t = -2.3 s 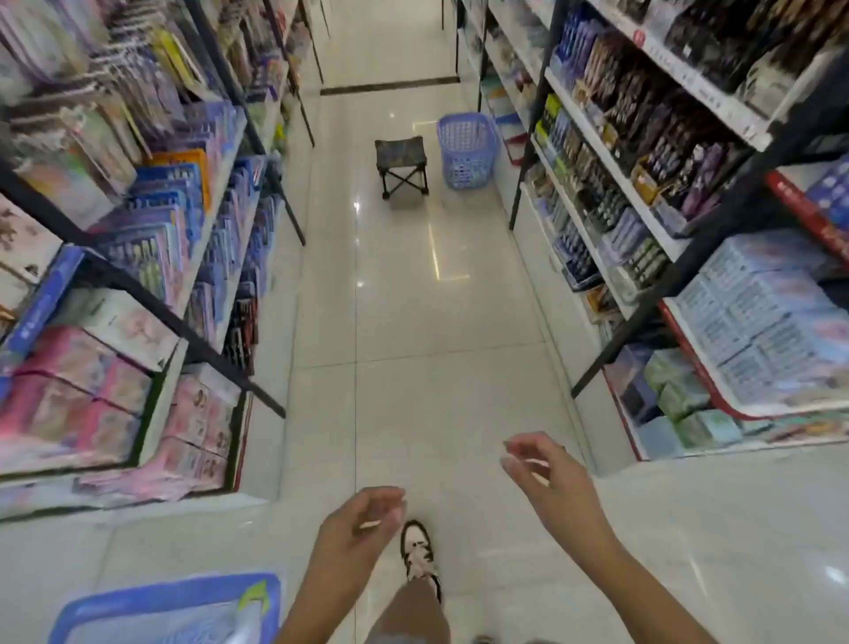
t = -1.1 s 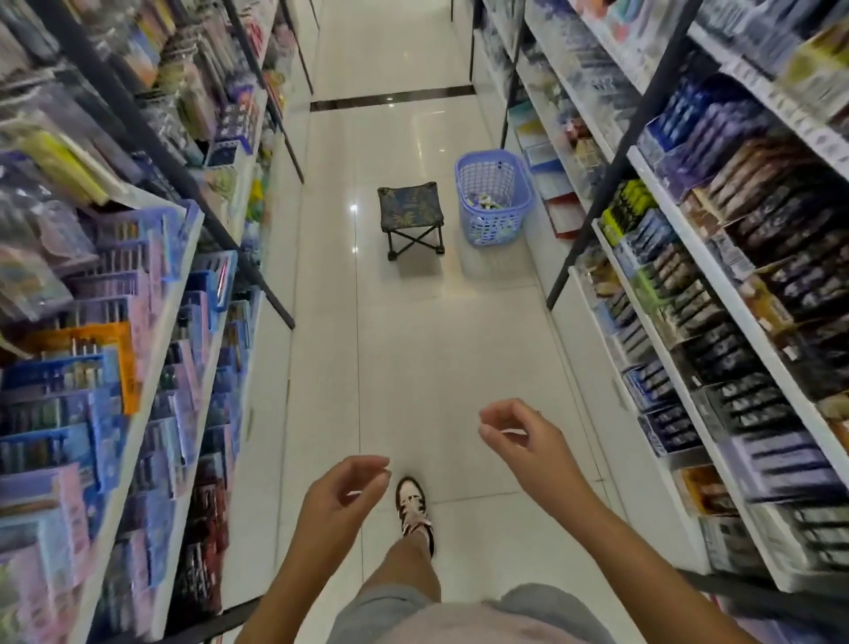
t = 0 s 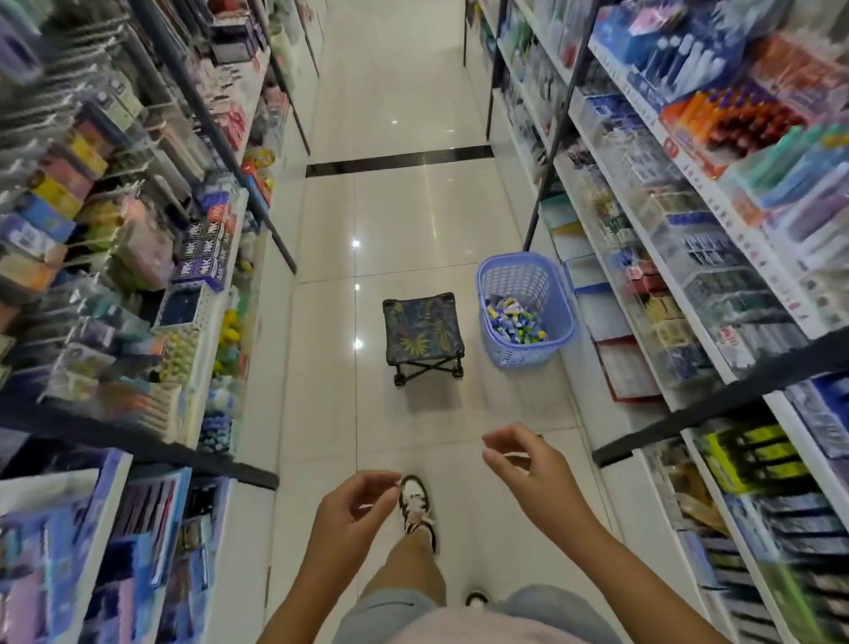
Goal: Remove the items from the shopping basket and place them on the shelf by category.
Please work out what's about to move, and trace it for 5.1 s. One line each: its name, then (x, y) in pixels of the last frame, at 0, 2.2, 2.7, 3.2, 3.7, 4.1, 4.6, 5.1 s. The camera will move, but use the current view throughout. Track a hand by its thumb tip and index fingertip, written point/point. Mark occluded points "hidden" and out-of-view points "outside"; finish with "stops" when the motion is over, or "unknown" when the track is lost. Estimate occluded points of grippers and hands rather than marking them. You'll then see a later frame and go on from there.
left hand: (396, 492)/(402, 482) (513, 290)/(508, 292) (510, 304)/(509, 300) (519, 298)/(513, 304) (520, 309)/(515, 314) (506, 332)/(517, 334) (510, 325)/(511, 325) (517, 313)/(524, 312)
right hand: (485, 453)/(484, 445) (526, 302)/(537, 303) (514, 303)/(528, 305) (524, 299)/(528, 306) (519, 313)/(515, 322) (507, 336)/(518, 332) (524, 313)/(536, 318) (522, 316)/(529, 322)

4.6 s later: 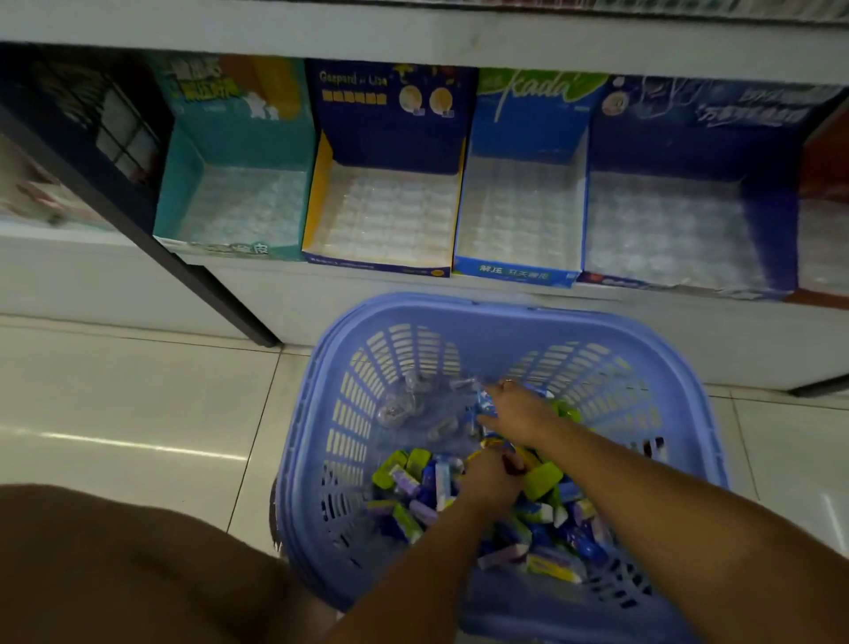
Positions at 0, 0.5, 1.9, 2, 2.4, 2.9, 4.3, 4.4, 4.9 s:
green and blue Kada eraser: hidden hidden (558, 460) (565, 453) (578, 374) (663, 313) (580, 121) (545, 128) (490, 130)
green and blue Kada eraser: hidden hidden hidden hidden hidden (592, 331) (539, 247) (485, 253) (486, 268)
clear-capped blue eraser: hidden hidden hidden hidden (548, 404) (556, 327) (506, 244) (457, 249) (458, 266)
left hand: (508, 473)/(516, 475) (451, 429)/(440, 404) (503, 476)/(516, 458) (507, 465)/(511, 460) (536, 352)/(580, 366) (596, 329)/(608, 328) (537, 245)/(546, 243) (485, 250)/(497, 246) (486, 266)/(490, 264)
right hand: (478, 418)/(485, 389) (461, 420)/(471, 403) (543, 482)/(572, 473) (547, 474)/(569, 474) (544, 371)/(559, 389) (652, 275)/(590, 295) (597, 102)/(611, 102) (563, 114)/(571, 114) (499, 116)/(504, 113)

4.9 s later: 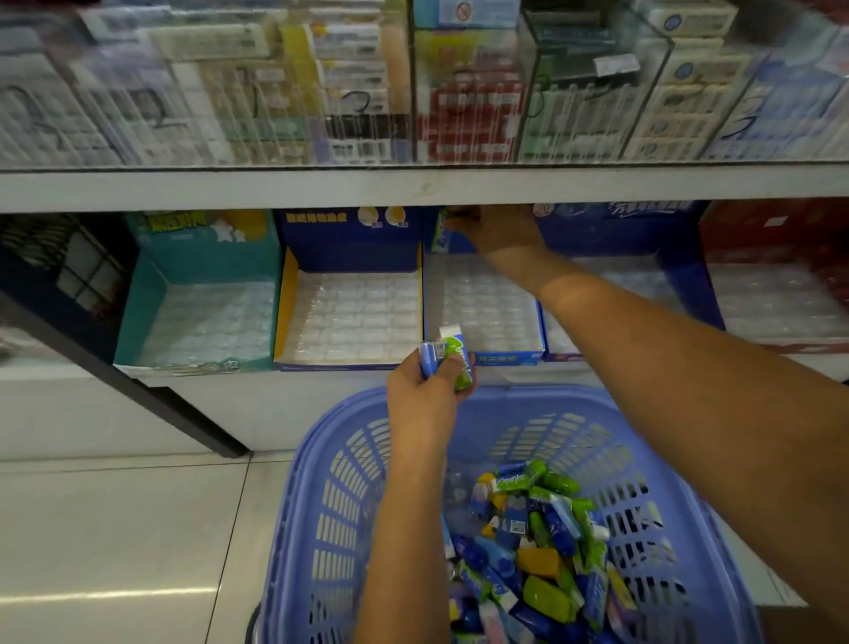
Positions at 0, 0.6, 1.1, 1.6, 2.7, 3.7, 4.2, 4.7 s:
green and blue Kada eraser: (456, 357) (453, 348) (462, 311) (479, 263) (438, 248) hidden hidden hidden
clear-capped blue eraser: (430, 359) (427, 354) (423, 344) (432, 354) (443, 361) (399, 254) (404, 262) (401, 264)
left hand: (456, 355)/(460, 353) (454, 351)/(458, 338) (447, 334)/(457, 313) (425, 332)/(448, 331) (435, 337)/(460, 336) (416, 373)/(388, 329) (416, 369)/(389, 327) (415, 377)/(416, 356)
right hand: (447, 221)/(451, 217) (449, 232)/(449, 208) (472, 329)/(473, 321) (491, 251)/(491, 248) (450, 245)/(452, 235) (403, 251)/(402, 232) (404, 249)/(412, 244) (408, 285)/(409, 251)

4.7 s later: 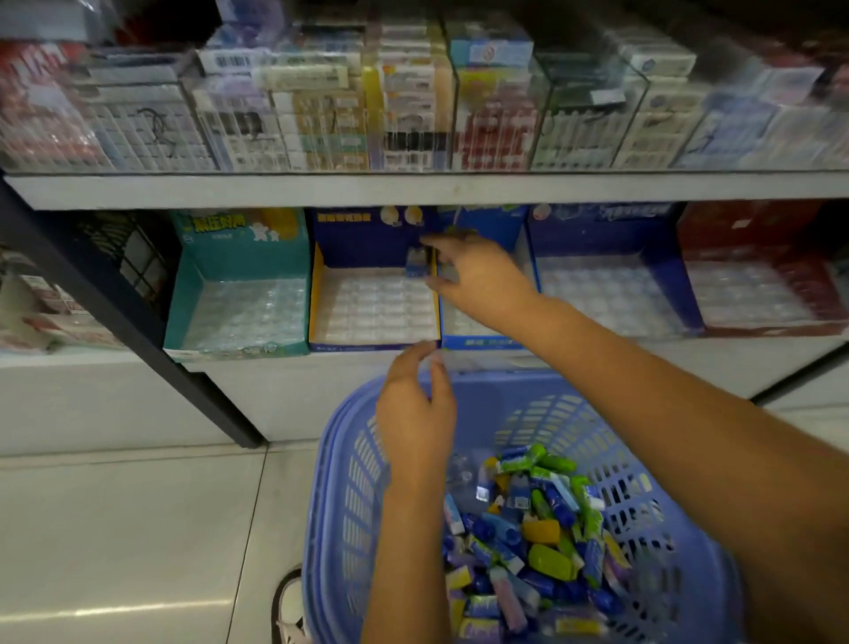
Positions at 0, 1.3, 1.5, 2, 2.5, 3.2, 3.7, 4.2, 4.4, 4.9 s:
clear-capped blue eraser: hidden (541, 474) (536, 464) (553, 348) (418, 264) (416, 273) hidden hidden hidden (417, 270)
clear-capped blue eraser: hidden hidden hidden (496, 428) (396, 335) (390, 326) (413, 270) (415, 282) stops
left hand: (437, 355)/(436, 338) (493, 489)/(480, 493) (495, 495)/(482, 494) (495, 447)/(489, 445) (395, 330)/(405, 339) (387, 331)/(396, 322) (409, 306)/(390, 286) (431, 346)/(418, 324) (432, 348)/(420, 324) (453, 390)/(448, 414)
right hand: (428, 277)/(427, 248) (541, 461)/(522, 456) (544, 454)/(526, 442) (564, 341)/(544, 320) (424, 258)/(423, 243) (416, 263)/(411, 248) (421, 266)/(424, 248) (416, 275)/(411, 263) (423, 276)/(419, 264) (456, 352)/(456, 352)

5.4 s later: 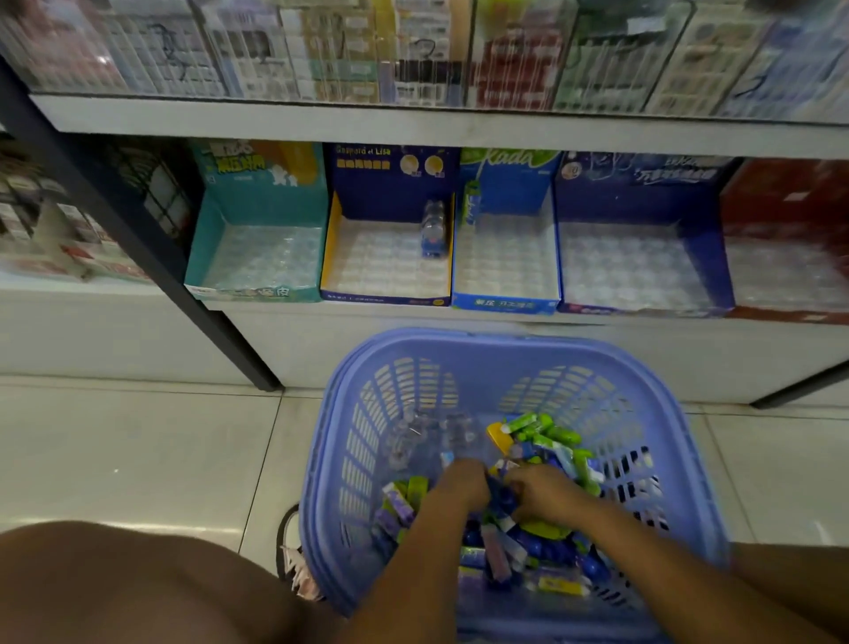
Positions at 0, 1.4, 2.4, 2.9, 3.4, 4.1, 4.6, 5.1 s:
blue Pepsi bottle-shaped eraser: (501, 497) (645, 355) (680, 215) (677, 216) hidden hidden (656, 215) (656, 215)
blue Pepsi bottle-shaped eraser: hidden (607, 404) (623, 275) (623, 274) (669, 232) (656, 224) (678, 213) (673, 216)
left hand: (477, 489)/(479, 496) (645, 357)/(660, 385) (625, 269)/(619, 255) (624, 274)/(620, 255) (664, 244)/(655, 222) (661, 256)/(640, 225) (645, 300)/(622, 266) (647, 300)/(624, 263)
right hand: (513, 513)/(513, 505) (683, 346)/(651, 320) (681, 211)/(685, 199) (693, 197)/(694, 187) (691, 228)/(681, 213) (670, 210)/(675, 196) (660, 201)/(664, 187) (657, 207)/(660, 195)

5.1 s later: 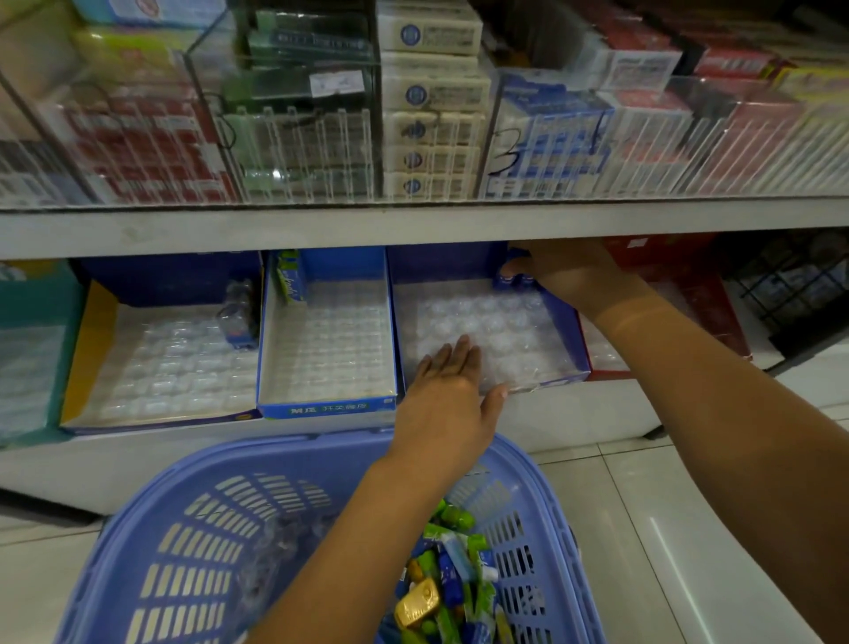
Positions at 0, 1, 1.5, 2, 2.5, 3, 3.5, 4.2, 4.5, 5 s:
blue Pepsi bottle-shaped eraser: hidden hidden hidden (463, 550) (461, 502) (533, 398) (548, 337) (543, 276) (536, 278) (538, 285)
blue Pepsi bottle-shaped eraser: hidden hidden hidden hidden (449, 573) (476, 439) (508, 401) (493, 322) (487, 332) (494, 332)
left hand: (499, 379)/(476, 332) outside/(374, 629) (347, 641)/(366, 634) outside (479, 599)/(466, 576) (506, 430)/(527, 424) (537, 370)/(556, 363) (520, 307)/(509, 308) (501, 310)/(521, 338) (473, 309)/(497, 327)
right hand: (505, 263)/(511, 247) (448, 575)/(442, 557) (452, 578)/(441, 566) (453, 547)/(478, 542) (471, 496)/(444, 488) (495, 355)/(528, 389) (559, 314)/(542, 322) (548, 267)/(552, 251) (534, 276)/(544, 277) (534, 290)/(550, 276)

